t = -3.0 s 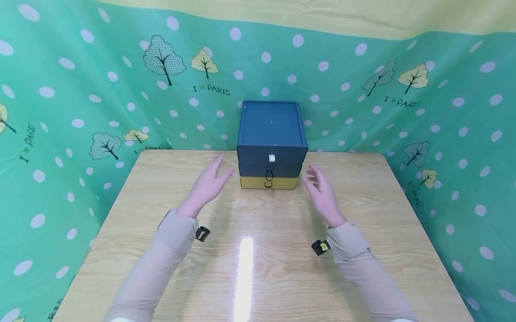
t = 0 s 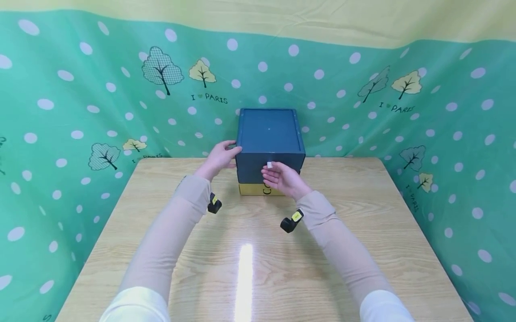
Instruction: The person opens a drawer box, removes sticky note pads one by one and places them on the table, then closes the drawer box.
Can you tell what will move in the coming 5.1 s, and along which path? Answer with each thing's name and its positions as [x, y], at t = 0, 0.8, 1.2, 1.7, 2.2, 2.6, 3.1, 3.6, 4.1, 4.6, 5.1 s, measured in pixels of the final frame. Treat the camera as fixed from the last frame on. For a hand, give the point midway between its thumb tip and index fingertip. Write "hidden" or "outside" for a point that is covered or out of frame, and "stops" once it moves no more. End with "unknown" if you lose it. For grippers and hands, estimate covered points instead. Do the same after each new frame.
right hand: [266, 165] [266, 166] [266, 166] [266, 166] [266, 168] [266, 171] [265, 171] [265, 173] [266, 177] [265, 181] [265, 184]

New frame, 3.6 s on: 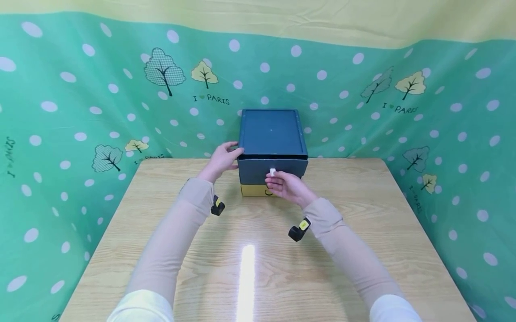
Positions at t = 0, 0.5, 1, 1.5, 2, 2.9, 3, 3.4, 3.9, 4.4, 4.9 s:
dark blue plastic drawer with white pull tab: [272, 166] [273, 168] [273, 170] [274, 170] [275, 171] [275, 174] stops
right hand: [268, 174] [268, 178] [267, 183] [268, 186] [268, 188] [268, 193] [268, 194] [269, 195] [267, 198] [269, 200] [269, 203]

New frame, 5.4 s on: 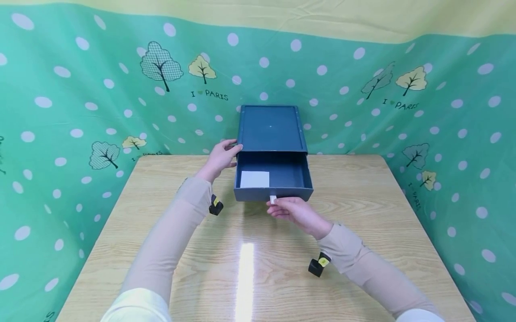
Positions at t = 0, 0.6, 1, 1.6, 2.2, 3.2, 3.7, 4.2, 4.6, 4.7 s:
dark blue plastic drawer with white pull tab: [273, 177] [274, 179] [273, 180] [274, 181] [274, 182] [275, 185] stops
right hand: [267, 205] [267, 209] [268, 212] [269, 214] [270, 217] [271, 224] [271, 228] [271, 231] [272, 233] unknown

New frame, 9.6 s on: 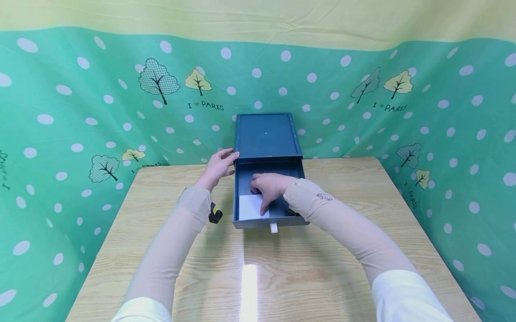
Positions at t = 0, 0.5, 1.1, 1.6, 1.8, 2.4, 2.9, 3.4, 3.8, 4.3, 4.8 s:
white square sticky note pad: [254, 207] [254, 207] [254, 207] [254, 205] [254, 205] [256, 201] [256, 199] [255, 192] [257, 187] [259, 182] [266, 178]
right hand: [254, 206] [254, 207] [255, 208] [258, 201] [257, 199] [256, 193] [256, 191] [257, 185] [258, 180] [261, 174] [267, 170]

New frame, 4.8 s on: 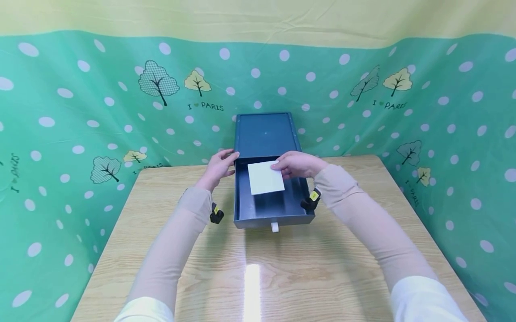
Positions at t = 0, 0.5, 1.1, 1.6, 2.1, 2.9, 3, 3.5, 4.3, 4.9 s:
white square sticky note pad: [266, 177] [272, 174] [289, 171] [298, 174] [315, 174] [332, 181] [333, 182] [337, 189] [337, 203] [337, 204]
right hand: [267, 170] [274, 167] [291, 163] [300, 166] [317, 167] [336, 176] [337, 177] [342, 186] [342, 198] [344, 201]

